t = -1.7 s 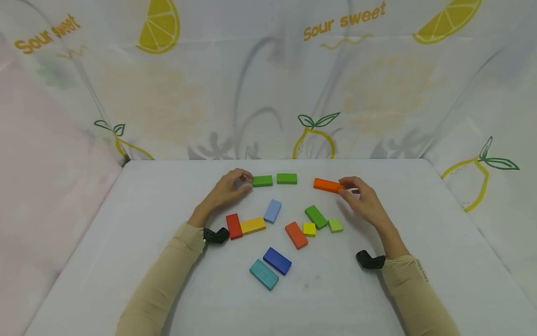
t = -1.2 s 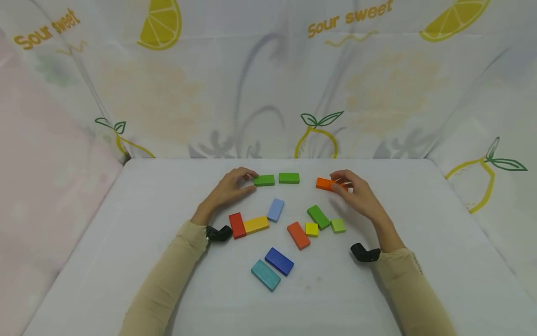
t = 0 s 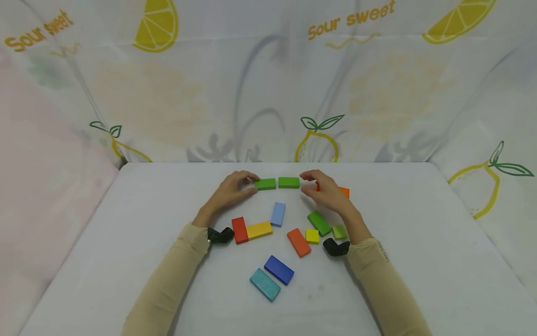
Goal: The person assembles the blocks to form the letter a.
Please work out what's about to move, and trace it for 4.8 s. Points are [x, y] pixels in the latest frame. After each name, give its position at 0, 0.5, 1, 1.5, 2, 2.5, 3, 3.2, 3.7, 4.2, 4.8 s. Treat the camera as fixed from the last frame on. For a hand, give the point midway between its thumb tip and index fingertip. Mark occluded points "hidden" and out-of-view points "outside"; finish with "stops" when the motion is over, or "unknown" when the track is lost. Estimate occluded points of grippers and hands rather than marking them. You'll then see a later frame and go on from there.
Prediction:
long bright orange block: [342, 192] [342, 192] [342, 192] [342, 192] [342, 192] [342, 192] [342, 192] [342, 192] [342, 192] [335, 191] [330, 194]
left hand: [253, 186] [253, 186] [252, 186] [255, 186] [257, 186] [257, 186] [258, 186] [257, 186] [259, 196] [239, 195] [232, 194]
right hand: [298, 182] [290, 183] [290, 184] [293, 184] [293, 184] [293, 185] [293, 185] [294, 183] [314, 184] [326, 188] [323, 190]

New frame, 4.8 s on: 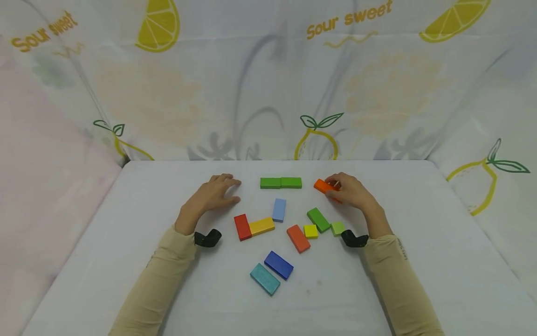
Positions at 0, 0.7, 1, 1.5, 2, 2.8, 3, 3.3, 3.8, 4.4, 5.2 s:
long bright orange block: [328, 190] [321, 192] [318, 193] [314, 193] [309, 194] stops
small light green square block: [338, 228] [338, 228] [338, 228] [338, 228] [338, 228] [338, 228] [338, 228] [338, 228] [338, 228] [338, 227] [336, 217]
left hand: [233, 192] [234, 193] [242, 200] [239, 221] [238, 229] stops
right hand: [322, 188] [315, 188] [313, 187] [309, 186] [308, 187] [305, 186] [305, 187] [307, 189] [320, 203] [330, 230] [332, 219]

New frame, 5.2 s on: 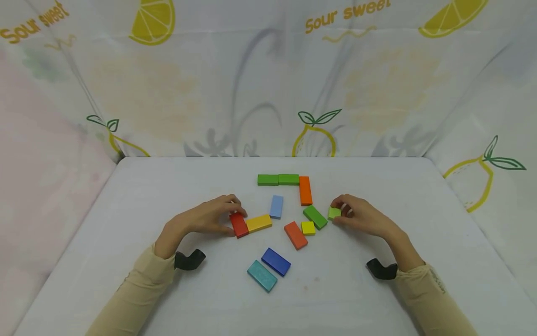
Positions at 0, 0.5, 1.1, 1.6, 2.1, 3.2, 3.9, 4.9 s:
small light green square block: [334, 214] [330, 210] [324, 208] [322, 208] [321, 209] [315, 211] [312, 213] [309, 211]
green rectangular block: [315, 217] [315, 217] [315, 217] [313, 219] [313, 219] [307, 222] stops
small yellow square block: [308, 228] [308, 228] [308, 228] [308, 230] [307, 230] [304, 234] stops
left hand: [235, 228] [234, 227] [232, 216] [254, 201] [265, 201] [270, 206] [271, 208] [275, 207]
right hand: [329, 216] [324, 212] [318, 210] [316, 211] [314, 211] [312, 214] [308, 216] [307, 216]

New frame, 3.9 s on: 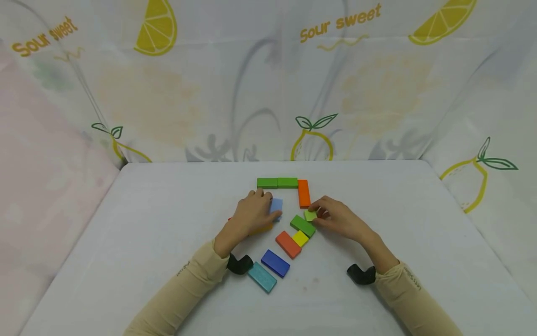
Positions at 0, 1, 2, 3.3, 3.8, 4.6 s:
light blue rectangular block: [276, 208] [278, 209] [282, 210] [287, 212] stops
left hand: [270, 210] [274, 209] [277, 212] [281, 211] stops

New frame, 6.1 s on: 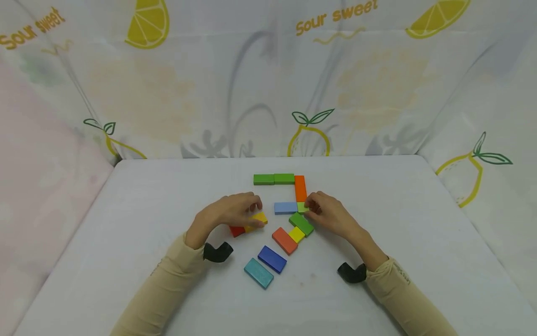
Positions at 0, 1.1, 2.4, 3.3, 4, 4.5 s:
yellow rectangular block: [258, 219] [257, 216] [261, 210] stops
right hand: [301, 212] [304, 218] [303, 225] stops

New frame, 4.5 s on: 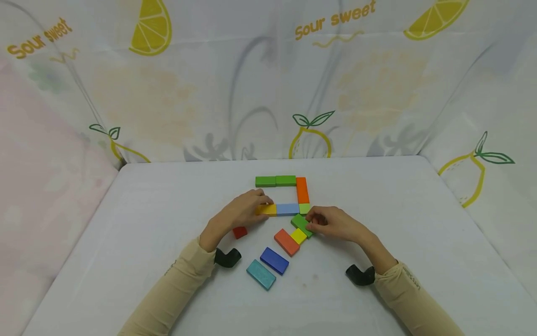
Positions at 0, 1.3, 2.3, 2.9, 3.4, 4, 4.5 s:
red rectangular block: [239, 231] [237, 224] [243, 222] [247, 220] stops
left hand: [265, 213] [232, 228] [238, 224] [242, 222] stops

